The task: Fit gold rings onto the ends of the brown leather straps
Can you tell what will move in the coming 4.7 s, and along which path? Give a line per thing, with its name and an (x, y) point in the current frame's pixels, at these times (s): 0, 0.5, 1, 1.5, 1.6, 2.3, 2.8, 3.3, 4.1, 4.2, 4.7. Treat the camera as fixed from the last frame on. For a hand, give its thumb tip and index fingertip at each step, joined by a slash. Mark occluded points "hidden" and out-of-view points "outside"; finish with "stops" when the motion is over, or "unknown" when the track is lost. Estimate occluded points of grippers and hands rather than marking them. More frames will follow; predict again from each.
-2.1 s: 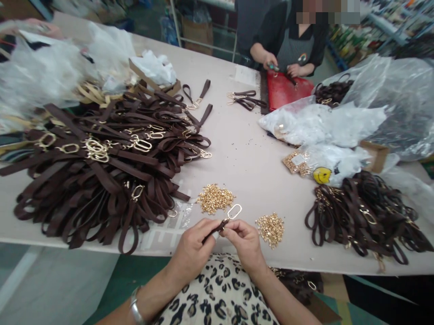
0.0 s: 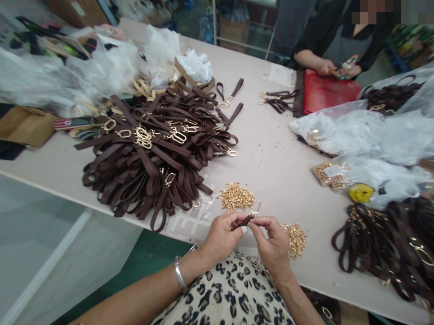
brown leather strap with gold clasp: (161, 205) (161, 205) (161, 205) (161, 205) (161, 205) (161, 205) (161, 203) (194, 236) (229, 213) (232, 215) (231, 220)
left hand: (241, 229)/(251, 224) (248, 232)/(252, 229) (253, 230)/(251, 230) (234, 226)/(241, 220) (215, 218)/(222, 211) (168, 197)/(165, 191) (171, 200)/(172, 198) (207, 214)/(213, 211) (229, 222)/(240, 208) (231, 224)/(242, 210) (231, 228)/(245, 221)
right hand: (253, 225)/(254, 223) (253, 227)/(262, 214) (256, 227)/(251, 230) unknown

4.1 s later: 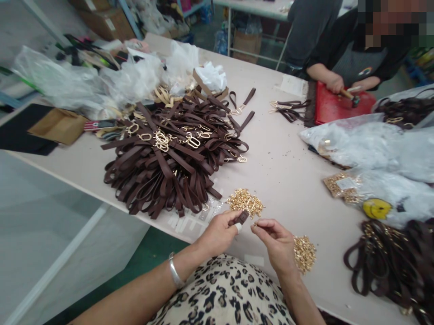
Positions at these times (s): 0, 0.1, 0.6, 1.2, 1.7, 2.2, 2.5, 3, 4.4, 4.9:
brown leather strap with gold clasp: (240, 219) (242, 221) (242, 225) (251, 234) (257, 241) (257, 238) (253, 248) (264, 237) (264, 235) (266, 231)
left hand: (240, 228)/(250, 215) (241, 230)/(252, 217) (241, 234)/(255, 228) (241, 241)/(256, 233) (246, 247)/(260, 245) (253, 240)/(257, 229) (258, 239)/(259, 232) (260, 248)/(261, 238) (254, 242)/(268, 238) (260, 240)/(271, 233)
right hand: (255, 228)/(258, 225) (255, 227)/(257, 224) (252, 231)/(250, 229) (252, 241)/(248, 237) (255, 245)/(258, 240) (290, 258)/(291, 256) (301, 273)/(300, 272) (296, 259)/(297, 257) (267, 240)/(275, 234) (274, 237)/(269, 228)

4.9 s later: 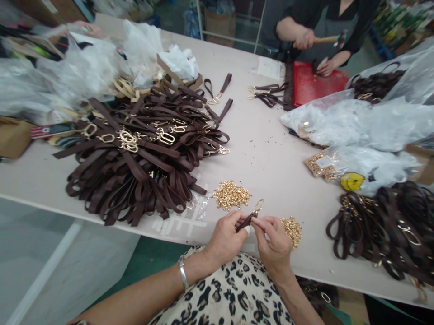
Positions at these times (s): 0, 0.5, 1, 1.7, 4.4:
left hand: (244, 230)/(254, 222) (246, 231)/(255, 221) (242, 230)/(256, 223) (251, 226)/(255, 221) (86, 138)/(91, 132)
right hand: (258, 225)/(252, 218) (255, 225)/(253, 224) (254, 226)/(259, 221) (252, 221)/(254, 217) (237, 226)/(239, 224)

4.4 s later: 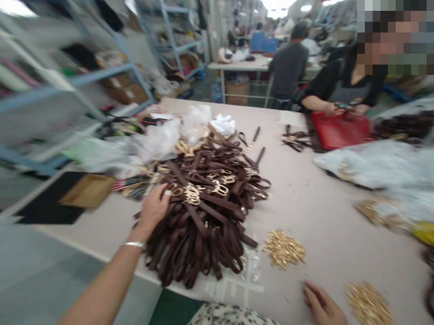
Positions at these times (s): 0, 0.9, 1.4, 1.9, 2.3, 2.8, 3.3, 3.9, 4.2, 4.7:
brown leather strap with gold clasp: (159, 193) (203, 206) (202, 208) (248, 231) (282, 257) (283, 262) (283, 267) (273, 278) (274, 277) (279, 286)
left hand: (168, 192)/(169, 185) (214, 209)/(217, 194) (204, 210)/(209, 205) (254, 236)/(260, 224) (285, 271)/(298, 257) (288, 275)/(301, 263) (278, 273)/(295, 264) (286, 266)/(288, 261) (290, 270)/(288, 261) (298, 284)/(296, 273)
right hand: (304, 289)/(301, 284) (297, 266)/(298, 265) (303, 271)/(304, 272) (305, 266)/(302, 260) (295, 266)/(292, 261) (294, 267)/(291, 264) (292, 271)/(296, 274) (350, 289)/(347, 281) (352, 290)/(346, 284) (350, 288)/(346, 280)

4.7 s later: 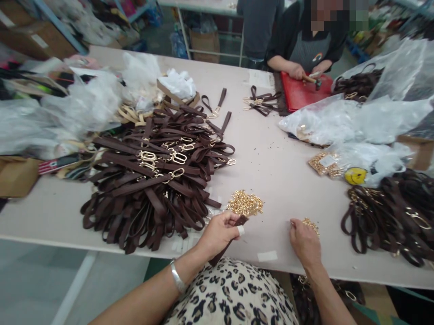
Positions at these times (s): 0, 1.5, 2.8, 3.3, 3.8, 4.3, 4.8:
brown leather strap with gold clasp: (229, 237) (240, 229) (255, 224) hidden hidden hidden hidden
brown leather strap with gold clasp: (144, 185) (144, 185) (144, 185) (144, 185) (144, 186) (160, 184) (193, 225)
left hand: (245, 232)/(245, 224) (238, 236)/(249, 230) (260, 227)/(261, 225) (229, 228)/(237, 222) (163, 185)/(165, 178) (168, 185)/(170, 178) (210, 217)/(210, 206)
right hand: (293, 227)/(291, 222) (250, 234)/(253, 229) (263, 226)/(254, 225) unknown

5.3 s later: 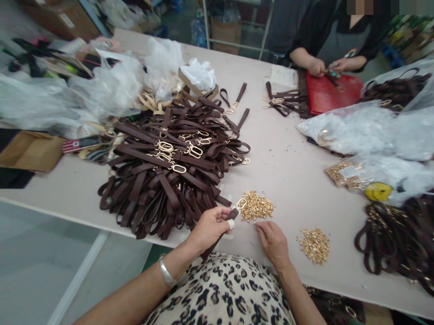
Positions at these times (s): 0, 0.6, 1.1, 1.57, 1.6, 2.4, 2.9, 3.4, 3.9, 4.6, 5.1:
brown leather strap with gold clasp: (220, 232) (224, 233) (224, 234) (239, 224) (240, 225) (242, 230) (244, 231) (244, 226) (238, 238) (255, 228) (250, 229)
left hand: (237, 225)/(236, 216) (239, 225)/(240, 216) (239, 227)/(240, 218) (243, 233)/(249, 222) (243, 233)/(250, 222) (243, 237)/(252, 228) (240, 238)/(255, 230) (246, 231)/(252, 217) (251, 230)/(251, 217) (256, 239)/(260, 229) (250, 237)/(258, 229)
right hand: (260, 229)/(256, 225) (260, 231)/(256, 222) (263, 232)/(259, 224) (254, 231)/(252, 223) (253, 231)/(251, 223) (248, 233)/(248, 230) (247, 235)/(253, 235) (286, 233)/(287, 229) (301, 236)/(299, 232) (264, 234)/(265, 230) (259, 233)/(260, 230)

